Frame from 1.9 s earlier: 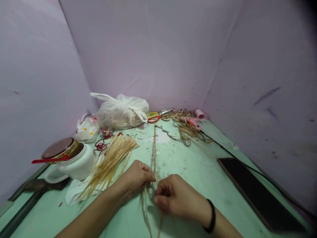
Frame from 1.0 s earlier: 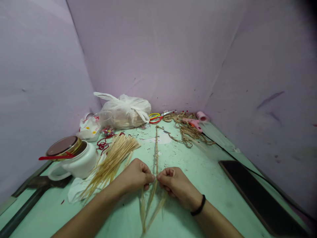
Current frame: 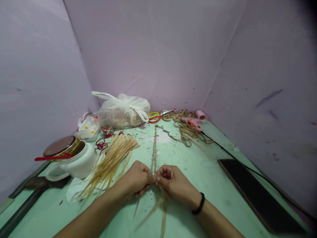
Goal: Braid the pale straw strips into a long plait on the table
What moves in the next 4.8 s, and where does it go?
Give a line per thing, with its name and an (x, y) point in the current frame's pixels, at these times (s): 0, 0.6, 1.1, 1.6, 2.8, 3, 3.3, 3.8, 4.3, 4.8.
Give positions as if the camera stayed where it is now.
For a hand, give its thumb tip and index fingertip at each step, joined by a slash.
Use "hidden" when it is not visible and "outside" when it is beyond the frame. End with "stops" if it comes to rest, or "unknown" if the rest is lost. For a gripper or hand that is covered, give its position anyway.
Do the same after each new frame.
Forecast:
pale straw strip: (124, 168) (124, 168) (124, 168) (124, 168) (114, 186) (111, 193) (127, 208) (130, 210) (136, 208) (164, 210)
left hand: (155, 181)/(154, 185) (152, 182)/(151, 185) (154, 183)/(153, 185) (155, 184)/(155, 187) (134, 156)/(133, 159) (129, 155)/(129, 159) (145, 178)/(146, 181) (154, 180)/(151, 187) (155, 179)/(153, 183) (156, 181)/(154, 181)
right hand: (157, 181)/(158, 181) (163, 180)/(165, 186) (157, 193)/(158, 198) (153, 179)/(158, 186) (155, 179)/(158, 183) (155, 179)/(158, 183) (155, 179)/(158, 184) (155, 179)/(158, 183) (155, 180)/(158, 182) (157, 181)/(159, 181)

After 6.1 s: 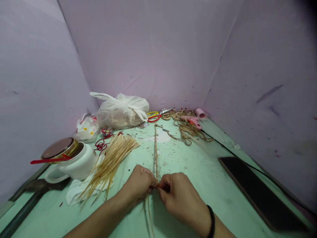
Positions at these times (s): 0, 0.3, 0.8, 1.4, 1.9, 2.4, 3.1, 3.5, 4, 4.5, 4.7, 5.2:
left hand: (155, 184)/(154, 187) (156, 183)/(155, 188) (157, 182)/(156, 185) (150, 186)/(150, 194) (157, 197)/(159, 202) (156, 184)/(152, 189) (152, 186)/(151, 188) (154, 186)/(153, 189) (152, 187)/(152, 192) (150, 193)/(151, 202) (149, 202)/(155, 200) (154, 179)/(155, 182)
right hand: (162, 189)/(159, 197) (162, 195)/(162, 206) (159, 175)/(158, 181) (156, 183)/(157, 184) (154, 181)/(157, 182) (156, 183)/(157, 183) (160, 197)/(159, 201) (159, 179)/(162, 187) (156, 186)/(158, 188) stops

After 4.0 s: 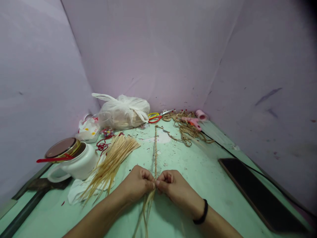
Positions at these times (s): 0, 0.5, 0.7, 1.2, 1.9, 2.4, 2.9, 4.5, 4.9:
left hand: (153, 187)/(153, 192) (151, 193)/(151, 201) (150, 202)/(155, 200) (155, 179)/(155, 182) (152, 191)/(153, 195) (157, 189)/(154, 191) (157, 190)/(155, 192) (159, 190)/(161, 188) (157, 191)/(158, 194)
right hand: (156, 186)/(159, 188) (157, 187)/(158, 186) (156, 186)/(158, 186) (157, 187)/(158, 186) (160, 197)/(159, 204) (164, 175)/(164, 183) (168, 189)/(169, 192) unknown

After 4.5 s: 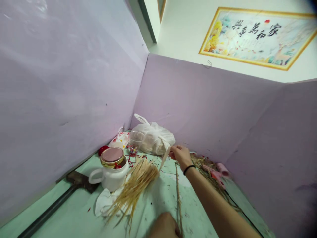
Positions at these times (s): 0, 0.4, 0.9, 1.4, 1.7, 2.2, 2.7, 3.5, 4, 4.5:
braided straw plait: (179, 206) (183, 212) (186, 215) (189, 217) stops

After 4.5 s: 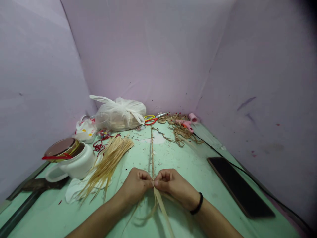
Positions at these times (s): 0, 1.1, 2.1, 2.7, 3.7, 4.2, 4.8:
left hand: (154, 185)/(153, 189) (156, 183)/(147, 186) (156, 184)/(148, 187) (154, 206)/(154, 206) (150, 189)/(150, 195) (153, 191)/(152, 197) (155, 190)/(153, 194)
right hand: (152, 185)/(157, 186) (152, 183)/(157, 183) (151, 184)/(155, 188) (151, 185)/(154, 187) (156, 189)/(155, 192) (158, 202)/(157, 210) (154, 190)/(157, 191)

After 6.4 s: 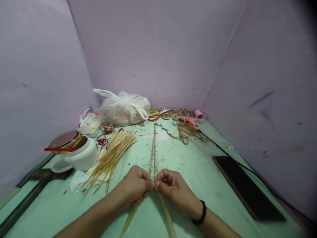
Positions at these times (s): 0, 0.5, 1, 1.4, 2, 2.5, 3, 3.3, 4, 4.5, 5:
left hand: (156, 187)/(153, 192) (153, 190)/(152, 193) (156, 189)/(155, 192) (153, 190)/(155, 196) (154, 193)/(151, 203) (155, 180)/(155, 184) (151, 191)/(151, 195) (154, 192)/(153, 196) (155, 191)/(155, 197) (137, 157)/(133, 162) (152, 189)/(151, 196)
right hand: (155, 185)/(157, 186) (161, 196)/(160, 202) (160, 179)/(161, 182) (155, 188)/(158, 191) (156, 187)/(158, 190) (154, 186)/(158, 188) (159, 193)/(160, 197) (162, 206)/(162, 219) (154, 190)/(161, 194) (154, 188)/(159, 193) (150, 191)/(154, 194)

